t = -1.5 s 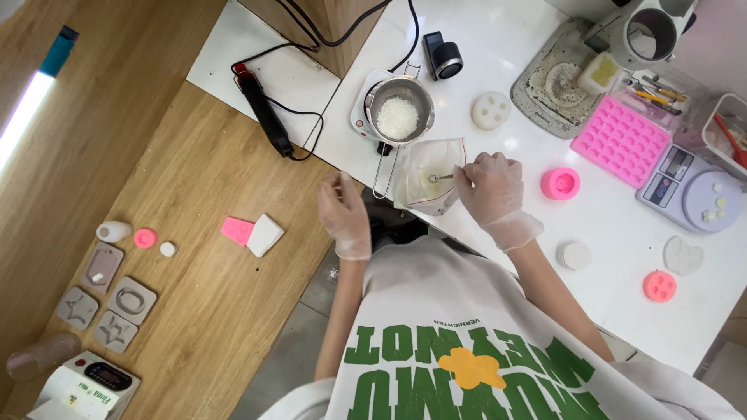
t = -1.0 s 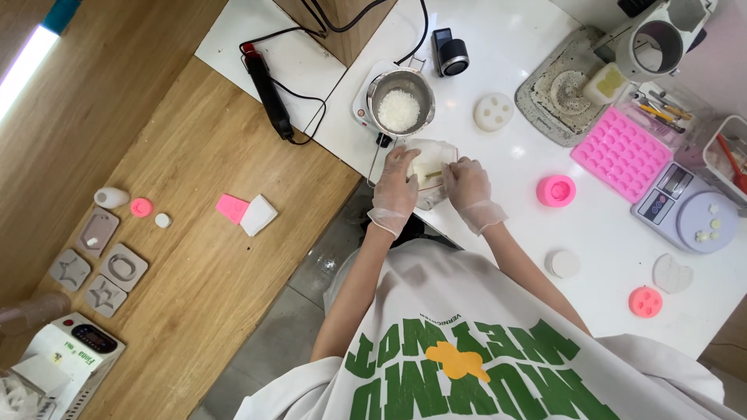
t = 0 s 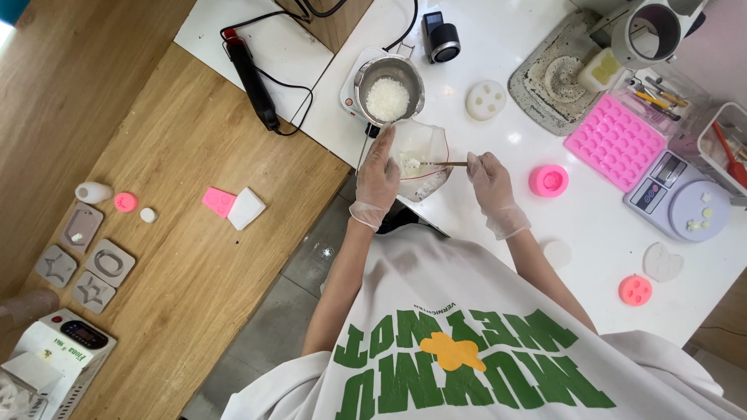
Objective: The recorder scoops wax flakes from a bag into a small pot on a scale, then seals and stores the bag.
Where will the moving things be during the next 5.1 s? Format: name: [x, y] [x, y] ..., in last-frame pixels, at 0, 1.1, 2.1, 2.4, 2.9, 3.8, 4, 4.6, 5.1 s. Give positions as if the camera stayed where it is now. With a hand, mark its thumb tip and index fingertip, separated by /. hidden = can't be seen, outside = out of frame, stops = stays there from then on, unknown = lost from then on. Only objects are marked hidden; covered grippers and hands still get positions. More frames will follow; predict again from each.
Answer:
small gold-handled spoon: [442, 163] [416, 87] [424, 166] [436, 166] [444, 160] [433, 107] [447, 161] [432, 165] [438, 169]
left hand: [392, 161]/[395, 125] [394, 161]/[394, 126] [398, 170]/[401, 133] [390, 168]/[393, 132] [386, 167]/[386, 132] [389, 165]/[390, 131] [396, 166]/[397, 127] [402, 174]/[401, 135] [387, 171]/[386, 136]
right hand: [470, 152]/[471, 174] [424, 84]/[437, 91] [436, 162]/[437, 172] [462, 159]/[457, 174] [478, 150]/[479, 172] [455, 110]/[464, 133] [464, 163]/[477, 179] [448, 159]/[450, 173] [467, 158]/[470, 179]

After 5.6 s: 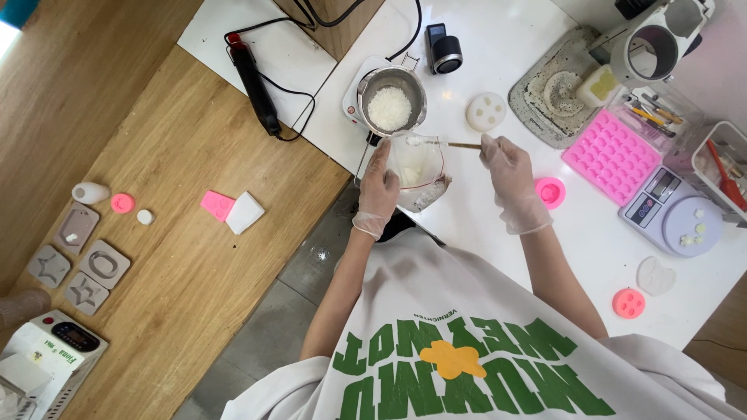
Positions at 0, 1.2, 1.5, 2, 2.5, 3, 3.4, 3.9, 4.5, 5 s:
clear zip bag of wax flakes: [418, 171] [434, 166] [433, 169] [419, 171] [417, 174] [419, 173] [424, 168] [418, 159] [431, 162] [472, 187]
small gold-handled spoon: [448, 144] [431, 174] [439, 174] [443, 171] [444, 139] [430, 116] [420, 100] [411, 89] stops
left hand: [391, 172]/[391, 140] [422, 181]/[434, 145] [410, 179]/[420, 142] [391, 174]/[392, 140] [390, 176]/[390, 143] [394, 178]/[395, 143] [401, 174]/[408, 138] [395, 177]/[409, 152] [397, 194]/[392, 193] [438, 201]/[436, 197]
right hand: [482, 135]/[483, 158] [438, 171]/[442, 183] [461, 175]/[456, 186] [474, 164]/[473, 186] [481, 129]/[482, 156] [419, 105]/[433, 115] [438, 105]/[450, 118] [451, 110]/[460, 109] [481, 147]/[483, 151] [520, 185]/[520, 186]

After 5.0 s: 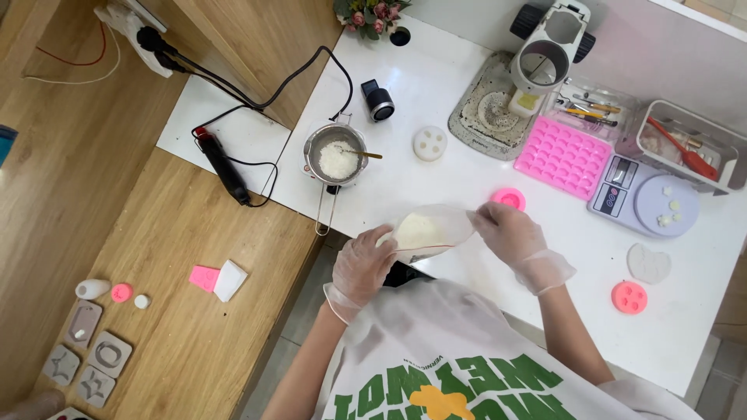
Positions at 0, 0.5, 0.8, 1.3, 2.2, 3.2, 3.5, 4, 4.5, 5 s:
clear zip bag of wax flakes: [427, 231] [432, 237] [429, 241] [416, 228] [414, 222] [433, 237] [445, 230] [463, 229] [439, 235] [430, 226]
left hand: [395, 250]/[392, 247] [415, 276]/[408, 204] [410, 257]/[411, 215] [381, 243]/[389, 231] [395, 221]/[391, 222] [396, 241]/[404, 223] [404, 206]/[413, 203] [405, 203]/[427, 199] [409, 223]/[415, 227] [423, 239]/[415, 222]
right hand: [473, 222]/[476, 222] [452, 250]/[444, 215] [456, 248]/[458, 234] [457, 235]/[454, 198] [442, 227]/[445, 210] [536, 230]/[515, 222] [548, 214]/[515, 219] [576, 214]/[545, 226] [516, 216]/[498, 210] [436, 250]/[452, 216]

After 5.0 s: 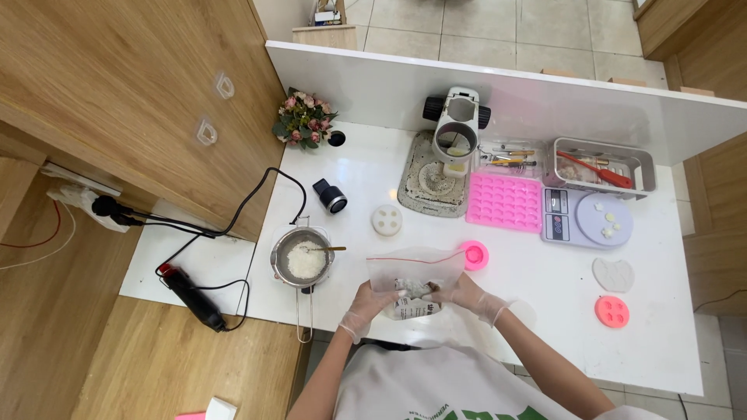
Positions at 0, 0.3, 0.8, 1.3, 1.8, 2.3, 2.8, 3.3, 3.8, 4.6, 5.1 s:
clear zip bag of wax flakes: [413, 283] [413, 278] [411, 269] [414, 268] [416, 263] [416, 265] [417, 265] [421, 275] stops
left hand: [409, 297]/[398, 283] [396, 275]/[396, 277] [388, 257]/[390, 255] [383, 240]/[382, 237] [381, 232]/[382, 232] [381, 231]/[384, 233] [385, 230]/[389, 233] [388, 256]/[386, 248] [387, 261]/[386, 257] [392, 263]/[391, 256] [395, 261]/[394, 258]
right hand: [424, 305]/[431, 270] [428, 282]/[429, 268] [441, 250]/[441, 252] [447, 231]/[446, 237] [456, 225]/[451, 233] [442, 233]/[447, 238] [442, 232]/[445, 233] [445, 244]/[444, 228] [407, 260]/[408, 248] [410, 260]/[411, 253] [436, 261]/[437, 250]

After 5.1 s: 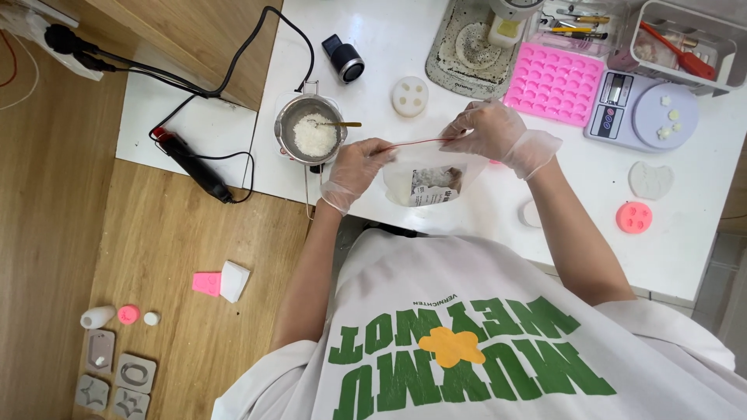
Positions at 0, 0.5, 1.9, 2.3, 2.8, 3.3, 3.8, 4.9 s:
left hand: [397, 156]/[395, 152] [394, 158]/[394, 152] [423, 159]/[419, 156] [421, 161]/[417, 157] [413, 166]/[409, 164] [386, 169]/[384, 165] [391, 162]/[388, 161] [401, 160]/[397, 161]
right hand: [446, 152]/[448, 138] [453, 152]/[455, 141] [439, 159]/[443, 153] [434, 162]/[437, 156] [431, 164]/[432, 158] [430, 160]/[434, 152] [414, 158]/[419, 155] [410, 161]/[414, 155]

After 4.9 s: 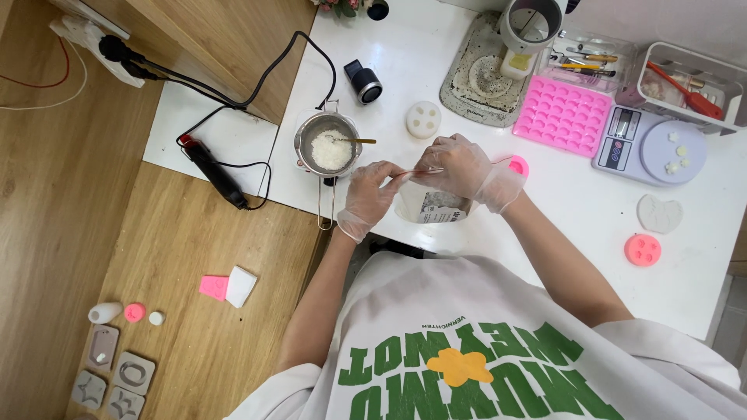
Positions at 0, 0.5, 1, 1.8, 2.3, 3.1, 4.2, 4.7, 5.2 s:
clear zip bag of wax flakes: [434, 199] [434, 199] [436, 202] [440, 201] [454, 189] [460, 188] [459, 195] [457, 189] [464, 193]
left hand: [410, 177]/[407, 177] [415, 178]/[414, 174] [421, 181]/[421, 178] [429, 177]/[428, 174] [439, 169]/[438, 165] [475, 159]/[473, 156] [483, 166]/[481, 163] [444, 164]/[434, 164] [452, 192]/[444, 148]
right hand: [419, 178]/[424, 173] [437, 180]/[443, 174] [445, 180]/[452, 175] [454, 177]/[461, 172] [478, 164]/[484, 160] [492, 160]/[499, 154] [501, 166]/[515, 166] [474, 160]/[486, 155] [490, 198]/[490, 151]

